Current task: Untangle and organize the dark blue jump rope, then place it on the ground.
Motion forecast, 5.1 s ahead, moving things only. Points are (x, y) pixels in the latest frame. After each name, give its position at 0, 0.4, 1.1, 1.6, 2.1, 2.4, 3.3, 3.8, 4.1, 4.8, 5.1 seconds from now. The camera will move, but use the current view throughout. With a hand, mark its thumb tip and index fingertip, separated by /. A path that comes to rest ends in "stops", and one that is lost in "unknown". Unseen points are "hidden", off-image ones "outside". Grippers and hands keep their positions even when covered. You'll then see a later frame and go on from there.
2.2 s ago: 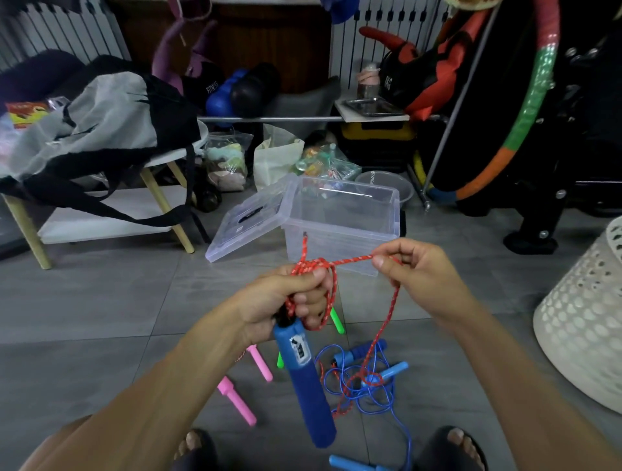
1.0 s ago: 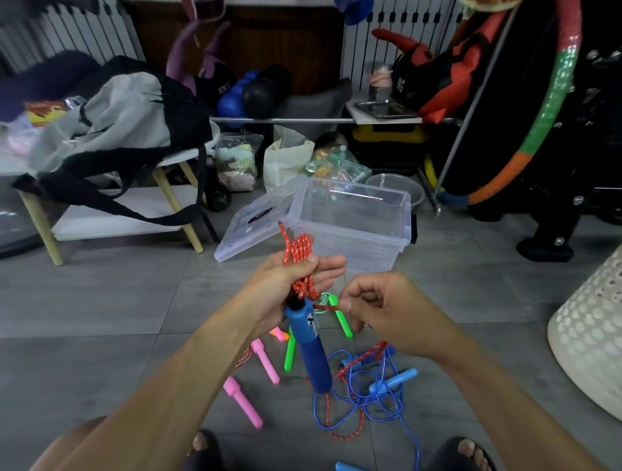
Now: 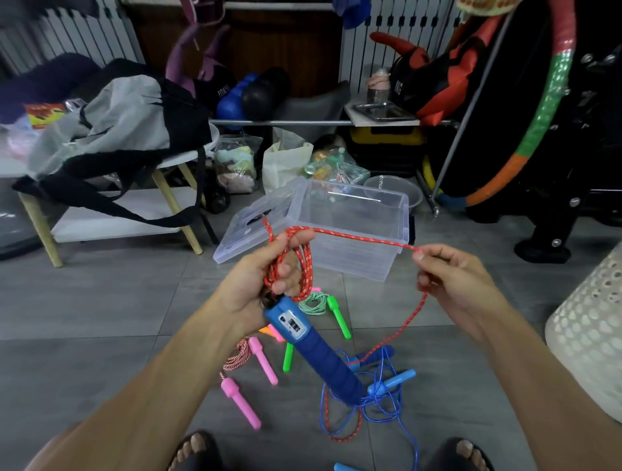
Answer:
dark blue-handled jump rope with red cord: (292, 296) (291, 291) (311, 311) (317, 322) (296, 300) (296, 294) (312, 325) (296, 310) (302, 307) (304, 313) (315, 335)
left hand: (290, 236)/(315, 238) (306, 243)/(319, 229) (334, 275)/(344, 291) (351, 283)/(367, 305) (292, 237)/(318, 244) (313, 250)/(324, 251) (351, 299)/(367, 301) (303, 251)/(327, 259) (310, 251)/(335, 254) (323, 281)/(325, 300) (337, 311)/(336, 331)
right hand: (411, 256)/(414, 255) (383, 271)/(391, 288) (345, 300)/(340, 302) (370, 259)/(377, 270) (413, 264)/(408, 265) (331, 306)/(337, 319) (357, 284)/(367, 278) (417, 246)/(419, 250) (377, 280)/(382, 300) (350, 326)/(337, 316) (367, 311)/(364, 303)

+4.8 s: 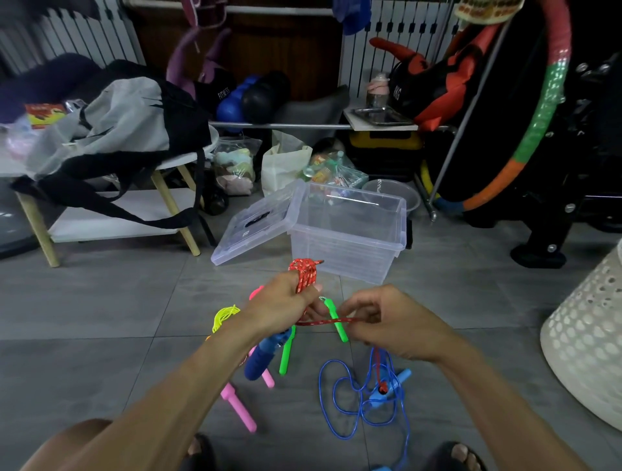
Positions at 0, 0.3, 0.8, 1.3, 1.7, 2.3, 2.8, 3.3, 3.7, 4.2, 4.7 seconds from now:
dark blue-handled jump rope with red cord: (301, 316) (311, 338) (326, 341) (302, 303) (301, 297) (309, 316) (334, 343) (333, 338) (331, 341) (323, 331) (332, 310)
left hand: (320, 285)/(322, 303) (334, 314)/(332, 334) (352, 298)/(355, 332) (291, 244)/(314, 253) (307, 252)/(323, 242) (324, 294)/(335, 290) (340, 280)/(355, 308) (341, 287)/(318, 308) (345, 305)/(326, 320) (316, 304)/(315, 300) (322, 279)/(328, 287)
right hand: (346, 329)/(333, 320) (363, 315)/(360, 307) (345, 289)/(357, 279) (392, 272)/(397, 280) (320, 317)/(328, 331) (344, 311)/(339, 312) (359, 280)/(366, 288) (353, 271)/(334, 284) (326, 308)/(324, 303) (326, 303)/(318, 295) (346, 285)/(346, 284)

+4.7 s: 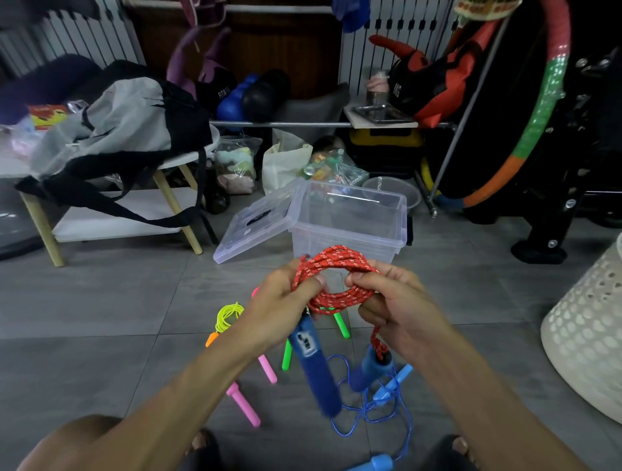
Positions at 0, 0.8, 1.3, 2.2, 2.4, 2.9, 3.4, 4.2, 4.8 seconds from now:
dark blue-handled jump rope with red cord: (333, 305) (337, 321) (343, 328) (339, 320) (341, 324) (343, 326) (330, 284) (329, 284) (323, 283)
left hand: (324, 274)/(329, 282) (335, 299)/(320, 324) (338, 302)/(323, 325) (338, 299)/(345, 313) (341, 299)/(351, 315) (338, 299)/(347, 309) (325, 269)/(329, 272) (323, 269)/(323, 278) (307, 258)/(306, 272)
right hand: (347, 281)/(347, 279) (407, 274)/(410, 267) (408, 250)/(405, 258) (388, 263)/(381, 277) (394, 263)/(376, 263) (392, 281)/(378, 269) (337, 313)/(336, 299) (334, 306)/(343, 283) (363, 303)/(364, 288)

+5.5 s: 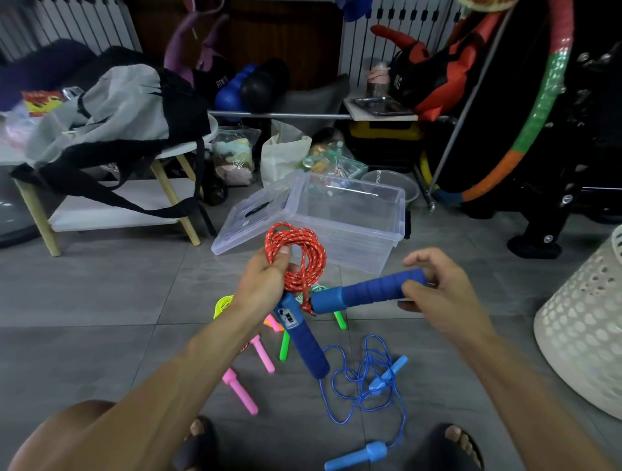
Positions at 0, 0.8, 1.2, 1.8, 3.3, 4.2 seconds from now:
dark blue-handled jump rope with red cord: (303, 280) (285, 266) (325, 275) (345, 281) (339, 276) (327, 268)
left hand: (284, 244)/(293, 256) (264, 241)/(267, 256) (317, 254)/(315, 275) (338, 260)/(335, 274) (334, 257)/(339, 271) (326, 256)/(314, 271)
right hand: (404, 288)/(400, 270) (423, 284)/(434, 263) (402, 269)/(406, 263) (378, 262)/(366, 265) (355, 270)/(350, 252) (340, 290)/(345, 268)

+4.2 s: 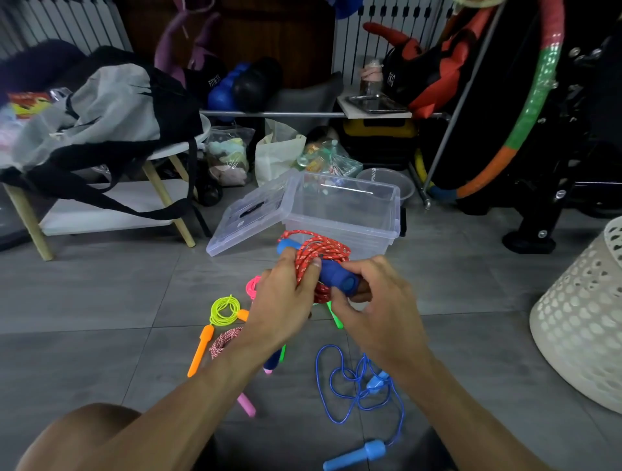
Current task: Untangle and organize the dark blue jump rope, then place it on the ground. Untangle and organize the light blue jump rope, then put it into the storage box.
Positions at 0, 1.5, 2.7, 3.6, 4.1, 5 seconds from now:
dark blue-handled jump rope with red cord: (321, 268) (314, 264) (332, 295) (241, 361) (188, 387) (193, 395)
left hand: (320, 256)/(308, 271) (296, 255)/(285, 260) (319, 270)/(322, 285) (238, 351)/(231, 365) (188, 374)/(179, 376) (233, 381)/(223, 381)
right hand: (334, 290)/(339, 268) (339, 299)/(332, 275) (395, 256)/(383, 264) (258, 321)/(256, 337) (190, 355)/(200, 370) (228, 333)/(234, 329)

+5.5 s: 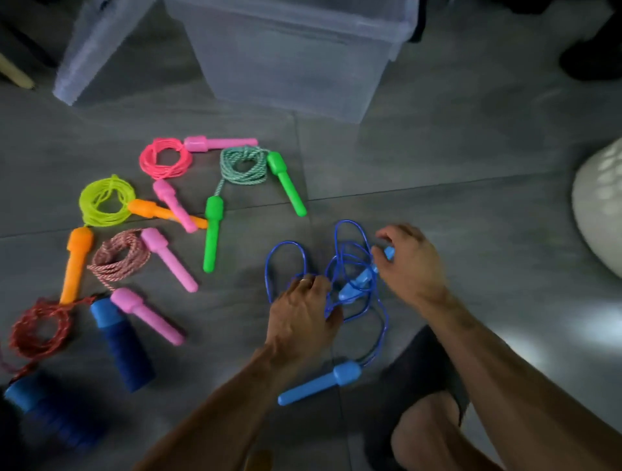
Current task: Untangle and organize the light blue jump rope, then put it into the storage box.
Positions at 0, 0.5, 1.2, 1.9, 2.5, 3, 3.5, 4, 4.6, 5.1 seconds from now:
light blue jump rope: (342, 289) (352, 288) (271, 308) (103, 463) hidden hidden hidden hidden hidden hidden
left hand: (341, 304)/(329, 290) (355, 296)/(349, 270) (305, 178)/(300, 165) unknown
right hand: (378, 247)/(380, 238) (389, 268)/(386, 255) (258, 117)/(222, 2) (136, 307)/(2, 243) unknown

